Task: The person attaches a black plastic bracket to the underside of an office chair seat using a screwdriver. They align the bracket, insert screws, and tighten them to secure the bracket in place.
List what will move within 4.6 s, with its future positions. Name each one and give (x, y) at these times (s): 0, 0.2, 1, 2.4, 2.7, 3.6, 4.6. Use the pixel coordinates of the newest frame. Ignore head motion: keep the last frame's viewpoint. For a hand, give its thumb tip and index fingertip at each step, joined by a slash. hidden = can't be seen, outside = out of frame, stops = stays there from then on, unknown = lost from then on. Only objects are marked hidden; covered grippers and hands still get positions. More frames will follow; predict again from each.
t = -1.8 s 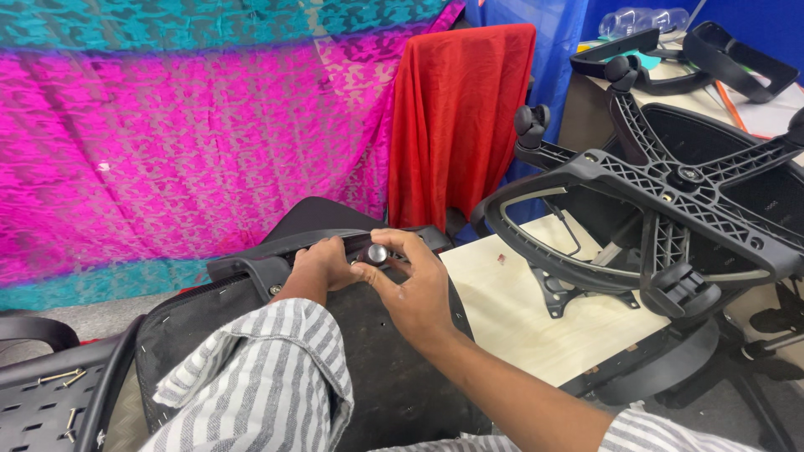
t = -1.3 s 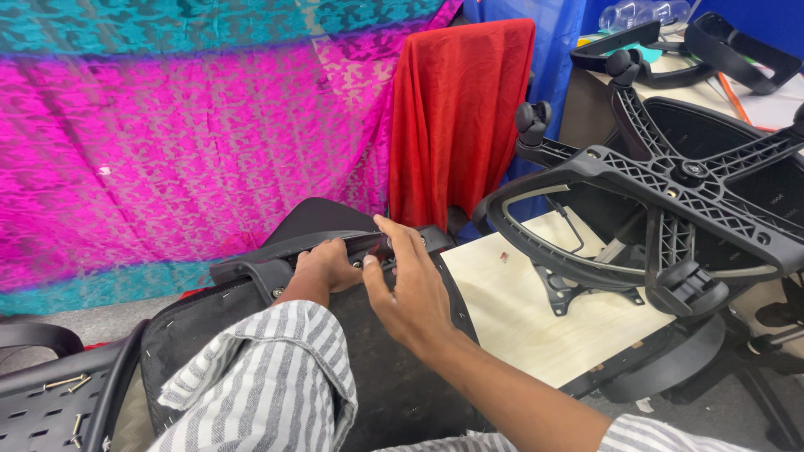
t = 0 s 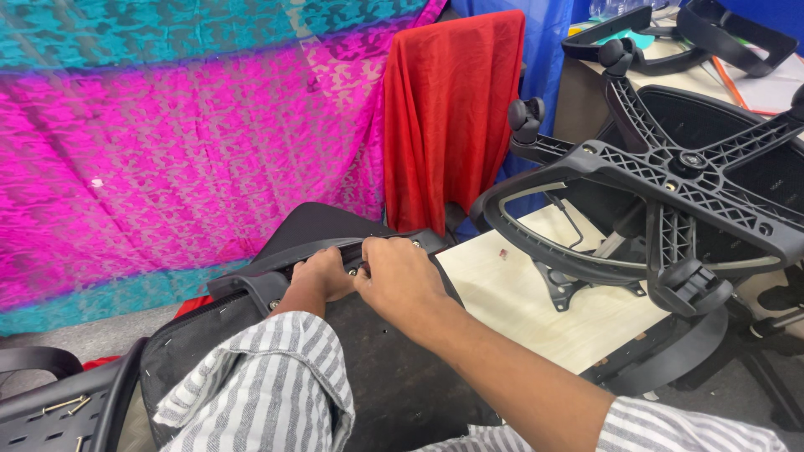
screwdriver with dark handle and silver cap: (364, 267) hidden hidden hidden hidden (346, 259) hidden
left hand: (365, 280)/(336, 262) (366, 283)/(335, 263) (370, 283)/(336, 263) (374, 282)/(345, 257) (374, 282)/(339, 262) (368, 279)/(340, 257) (361, 265)/(351, 255)
right hand: (362, 270)/(374, 266) (364, 276)/(368, 261) (359, 270)/(362, 252) (358, 265)/(365, 252) (370, 261)/(359, 238) (356, 259)/(353, 239) (348, 253)/(347, 239)

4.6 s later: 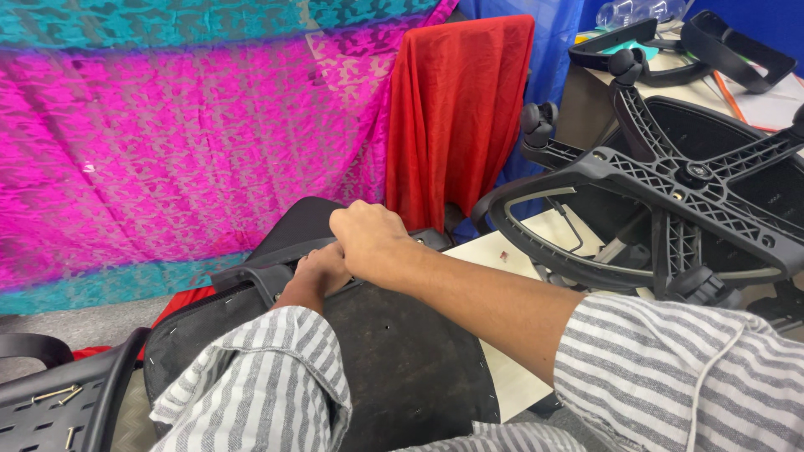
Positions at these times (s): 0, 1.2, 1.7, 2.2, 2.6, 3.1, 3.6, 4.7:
screwdriver with dark handle and silver cap: hidden hidden hidden hidden hidden hidden (356, 266) (378, 258)
left hand: (361, 262)/(351, 252) (356, 255)/(360, 256) (357, 253)/(355, 257) (353, 261)/(349, 260) (354, 249)/(348, 258) (347, 273)/(345, 262) (361, 274)/(350, 269) (348, 284)/(354, 269)
right hand: (350, 250)/(350, 236) (346, 271)/(360, 244) (352, 252)/(359, 235) (341, 257)/(360, 254) (351, 268)/(352, 253) (342, 243)/(359, 229) (342, 281)/(358, 248) (377, 269)/(378, 244)

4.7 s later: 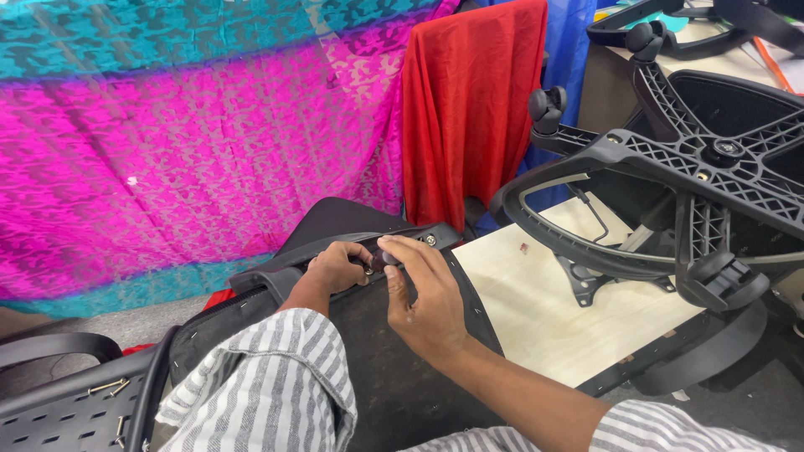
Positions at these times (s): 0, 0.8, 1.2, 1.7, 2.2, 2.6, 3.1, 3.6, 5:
screwdriver with dark handle and silver cap: (387, 256) (389, 271) (388, 277) (415, 280) (415, 300) hidden hidden hidden hidden
left hand: (365, 284)/(371, 268) (365, 285)/(351, 247) (369, 296)/(347, 258) (375, 307)/(353, 257) (378, 304)/(360, 250) (375, 301)/(353, 259) (369, 304)/(348, 263) (365, 302)/(346, 264) (372, 304)/(356, 269)
right hand: (387, 267)/(385, 242) (385, 277)/(399, 277) (390, 292)/(403, 278) (399, 276)/(406, 287) (389, 291)/(400, 300) (379, 306)/(381, 290) (360, 296)/(344, 260) (358, 296)/(376, 270) (373, 301)/(359, 286)

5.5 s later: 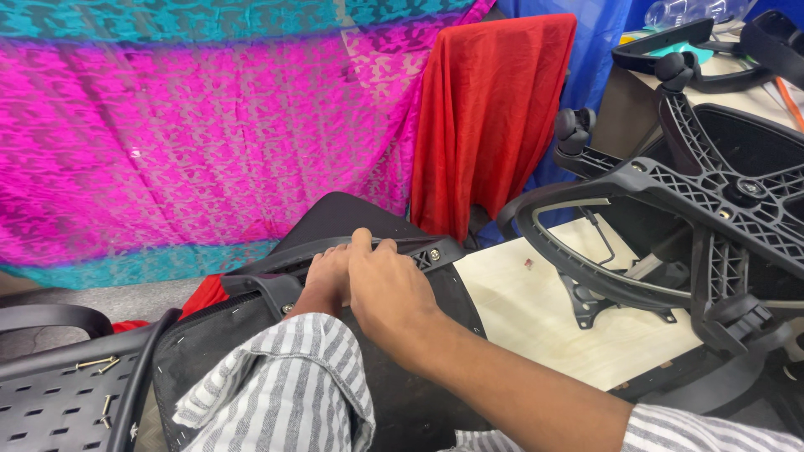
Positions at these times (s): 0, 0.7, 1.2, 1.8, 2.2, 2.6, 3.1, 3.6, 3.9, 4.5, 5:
screwdriver with dark handle and silver cap: hidden (365, 258) (378, 267) (366, 264) (378, 263) hidden hidden hidden hidden hidden hidden
left hand: (369, 275)/(361, 250) (368, 282)/(357, 260) (357, 271)/(352, 255) (369, 286)/(350, 262) (366, 285)/(347, 257) (371, 291)/(347, 252) (366, 272)/(361, 269) (363, 275)/(362, 269) (363, 279)/(359, 275) (353, 281)/(350, 278) (364, 284)/(352, 281)
right hand: (366, 289)/(370, 252) (367, 270)/(362, 238) (355, 288)/(356, 259) (366, 282)/(367, 239) (365, 264)/(386, 254) (385, 292)/(374, 273) (377, 278)/(385, 276) (376, 293)/(367, 276) (361, 268)/(367, 264) (345, 273)/(356, 259) (346, 255)/(352, 239)

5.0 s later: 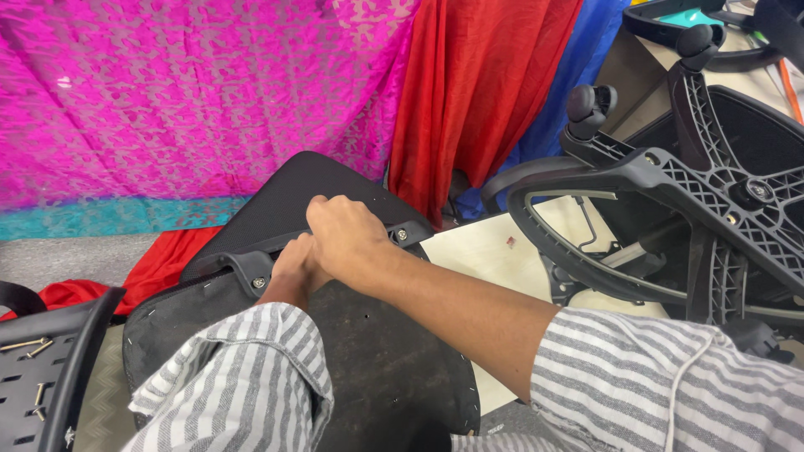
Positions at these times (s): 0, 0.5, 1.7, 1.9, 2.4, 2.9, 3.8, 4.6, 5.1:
left hand: (341, 262)/(328, 258) (337, 263)/(330, 264) (346, 257)/(333, 246) (345, 255)/(335, 250) (344, 253)/(339, 239) (343, 252)/(339, 240) (343, 258)/(337, 233) (350, 247)/(347, 247) (356, 248)/(346, 248)
right hand: (321, 237)/(329, 219) (322, 242)/(323, 227) (335, 243)/(335, 227) (334, 243)/(332, 225) (330, 242)/(330, 228) (324, 237)/(330, 223) (323, 232)/(327, 217) (331, 240)/(336, 214) (336, 226)/(346, 206)

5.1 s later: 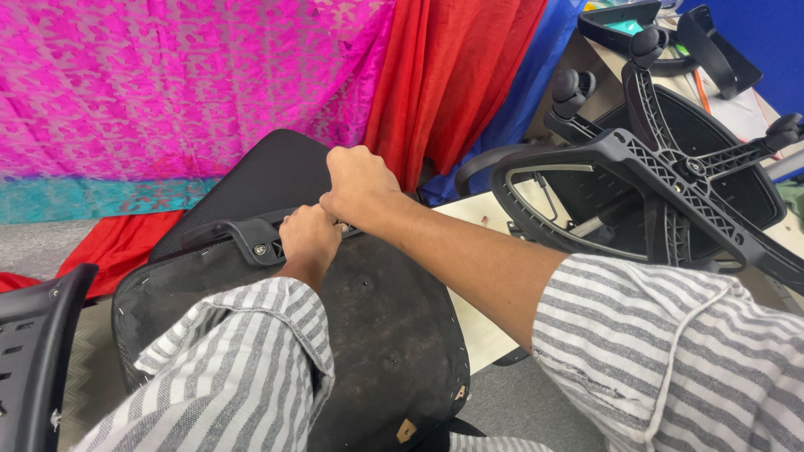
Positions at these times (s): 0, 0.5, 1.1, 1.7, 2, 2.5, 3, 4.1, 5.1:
left hand: (343, 227)/(332, 227) (343, 230)/(333, 228) (346, 222)/(329, 225) (327, 230)/(318, 224) (323, 226)/(316, 225) (323, 224)/(312, 225) (319, 226)/(311, 223) (319, 235)/(309, 229) (313, 230)/(312, 227)
right hand: (334, 199)/(344, 180) (334, 197)/(339, 183) (327, 203)/(328, 189) (324, 215)/(327, 200) (313, 213)/(307, 198) (300, 215)/(307, 203) (297, 222)/(310, 205) (302, 215)/(303, 200) (308, 215)/(308, 199)

